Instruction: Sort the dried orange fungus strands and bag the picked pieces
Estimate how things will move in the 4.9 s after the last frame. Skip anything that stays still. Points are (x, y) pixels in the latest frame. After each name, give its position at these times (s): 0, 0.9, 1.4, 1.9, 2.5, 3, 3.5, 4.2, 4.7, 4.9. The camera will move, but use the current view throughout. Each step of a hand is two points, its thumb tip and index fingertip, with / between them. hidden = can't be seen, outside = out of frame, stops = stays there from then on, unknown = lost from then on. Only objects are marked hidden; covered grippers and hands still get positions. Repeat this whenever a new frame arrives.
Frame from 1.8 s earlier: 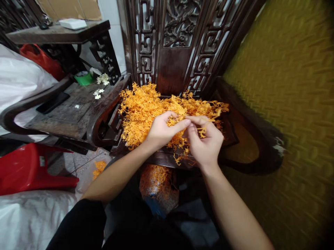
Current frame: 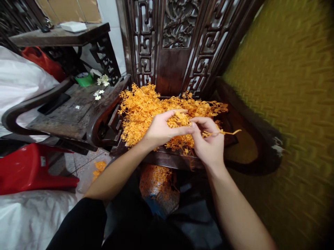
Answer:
orange branching strand: (201, 130) (224, 128) (203, 132) (224, 152) hidden hidden hidden hidden hidden hidden
handful of small orange pieces: (175, 122) (166, 127) (167, 122) (150, 111) (164, 119) (102, 154) hidden hidden hidden hidden
left hand: (195, 128)/(187, 113) (182, 122)/(178, 135) (183, 120)/(183, 124) (152, 99)/(155, 100) (173, 104)/(173, 117) (98, 141)/(107, 152) unknown
right hand: (190, 124)/(189, 123) (217, 114)/(217, 117) (193, 124)/(192, 127) (254, 156)/(234, 149) (195, 189)/(170, 155) (175, 139)/(173, 134) (169, 145)/(170, 139) (175, 145)/(175, 133) (181, 129)/(180, 113) (183, 127)/(179, 119)

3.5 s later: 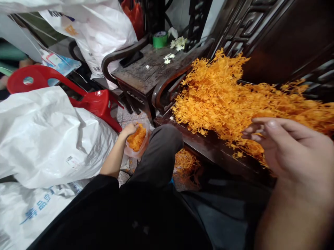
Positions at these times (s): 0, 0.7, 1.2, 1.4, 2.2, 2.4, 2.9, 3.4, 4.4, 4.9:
long orange strand with tufts: hidden hidden hidden (290, 116) hidden hidden outside (275, 76) (285, 113) (275, 119)
right hand: (261, 122)/(258, 120) (237, 136)/(245, 124) (270, 118)/(286, 96) (276, 117)/(278, 105) unknown

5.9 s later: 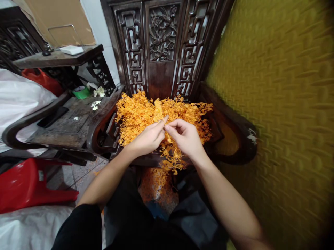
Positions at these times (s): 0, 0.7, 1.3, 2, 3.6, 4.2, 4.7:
long orange strand with tufts: (169, 139) (174, 139) (171, 127) (175, 136) (170, 144) stops
left hand: (164, 131)/(169, 116) (164, 136)/(163, 139) (167, 129)/(162, 135) (159, 134)/(164, 131) (168, 131)/(159, 118) (167, 134)/(163, 124) unknown
right hand: (165, 126)/(165, 129) (167, 127)/(169, 133) (169, 120)/(168, 125) (174, 118)/(176, 124) (167, 130)/(169, 134) (169, 122)/(167, 122) (165, 128)/(162, 130)

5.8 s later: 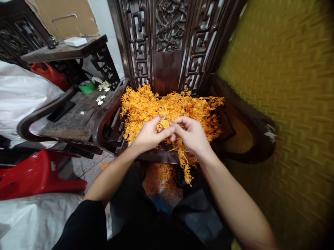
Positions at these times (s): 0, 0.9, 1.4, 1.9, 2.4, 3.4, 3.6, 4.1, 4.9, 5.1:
long orange strand with tufts: (181, 145) (176, 145) (179, 145) (198, 139) (182, 144) (185, 143) (184, 145) (202, 144) (183, 151) (189, 146)
handful of small orange tufts: (161, 126) (163, 130) (160, 129) (157, 129) hidden hidden hidden (154, 130) (147, 121) (146, 120)
left hand: (173, 128)/(169, 123) (173, 129)/(170, 122) (172, 130)/(168, 129) (173, 133)/(163, 134) (168, 114)/(168, 124) (179, 133)/(171, 135) (181, 134)/(173, 136) (158, 117)/(151, 126) (139, 103)/(138, 111) (146, 105)/(145, 111)
right hand: (168, 124)/(171, 127) (172, 119)/(175, 127) (172, 118)/(175, 126) (198, 105)/(201, 114) (176, 121)/(176, 119) (177, 121)/(183, 128) (180, 122)/(188, 130) (221, 109)/(232, 123) (166, 135)/(175, 141) (201, 116)/(201, 125)

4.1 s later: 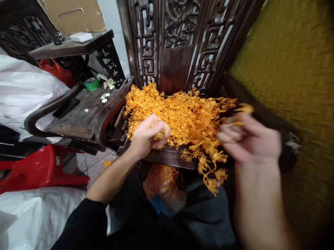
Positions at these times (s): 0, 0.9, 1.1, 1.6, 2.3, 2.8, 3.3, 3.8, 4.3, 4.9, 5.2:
long orange strand with tufts: (211, 149) (189, 157) (197, 153) (196, 157) (195, 169) (196, 146) (160, 150) (160, 153) (169, 152) (177, 165) (173, 156)
handful of small orange tufts: (158, 133) (151, 122) (150, 120) (167, 133) (158, 142) (149, 138) (139, 132) (151, 133) (158, 132) stops
left hand: (163, 120)/(155, 129) (143, 103)/(142, 112) (150, 105)/(148, 111) (175, 120)/(176, 125) (177, 150)/(176, 137) (175, 155)/(192, 153) (154, 126)/(151, 129) (157, 114)/(155, 120) (176, 138)/(175, 124) (175, 138)/(166, 138) (170, 137)/(162, 142)
right hand: (237, 112)/(247, 128) (171, 139)/(181, 146) (212, 120)/(211, 129) unknown

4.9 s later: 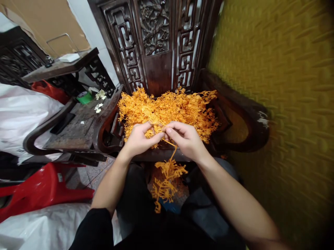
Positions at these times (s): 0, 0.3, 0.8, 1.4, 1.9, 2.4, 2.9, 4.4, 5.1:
long orange strand with tufts: (169, 156) (166, 150) (190, 160) (189, 159) (185, 162) (188, 159) (171, 144) (175, 148) (176, 143)
handful of small orange tufts: (149, 133) (149, 132) (149, 131) (157, 134) (150, 131) (145, 129) (141, 127) (155, 134) hidden
left hand: (164, 133)/(157, 135) (161, 134)/(155, 139) (165, 132)/(163, 128) (169, 134)/(166, 129) (154, 117)/(149, 125) (151, 117)/(149, 121) (136, 108)/(142, 126) (165, 135)/(160, 131) (162, 133)/(159, 138)
right hand: (165, 130)/(165, 135) (161, 132)/(163, 127) (174, 125)/(175, 124) (166, 132)/(170, 132) (170, 127)/(174, 134) (172, 123)/(172, 127) (173, 126)/(169, 118) (165, 132)/(164, 134) (173, 125)/(169, 126)

